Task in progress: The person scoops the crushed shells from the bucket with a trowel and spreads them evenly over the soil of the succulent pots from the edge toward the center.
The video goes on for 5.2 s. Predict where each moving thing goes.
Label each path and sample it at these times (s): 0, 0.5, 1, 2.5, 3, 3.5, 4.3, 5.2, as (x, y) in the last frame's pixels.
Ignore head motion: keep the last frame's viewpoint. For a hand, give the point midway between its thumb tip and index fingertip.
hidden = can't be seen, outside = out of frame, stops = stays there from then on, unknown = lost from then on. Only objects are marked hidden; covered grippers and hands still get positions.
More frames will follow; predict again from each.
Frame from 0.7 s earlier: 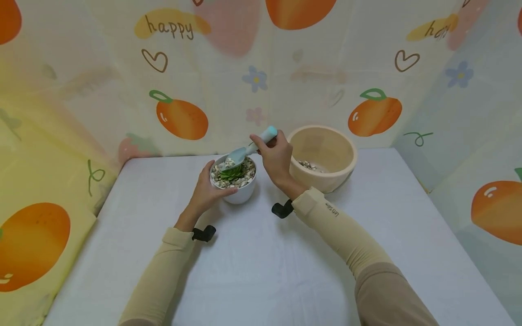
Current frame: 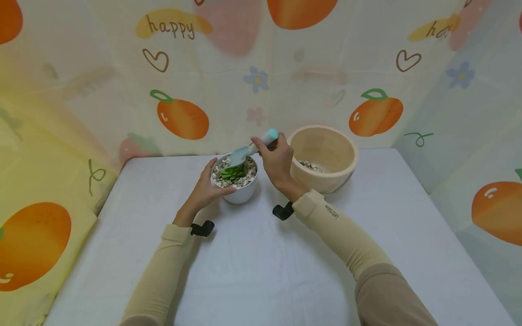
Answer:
light blue trowel: (252, 149) (259, 147) (269, 141) (320, 126) (330, 129) (332, 132) (332, 140) (321, 150)
right hand: (254, 140) (263, 136) (275, 128) (332, 111) (340, 113) (341, 117) (337, 121) (320, 136)

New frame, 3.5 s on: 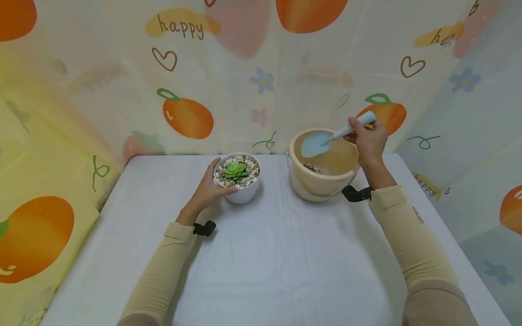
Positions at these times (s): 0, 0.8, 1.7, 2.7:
light blue trowel: (337, 135) (336, 142) (325, 152) (332, 158)
right hand: (346, 119) (342, 124) (324, 138) (344, 137)

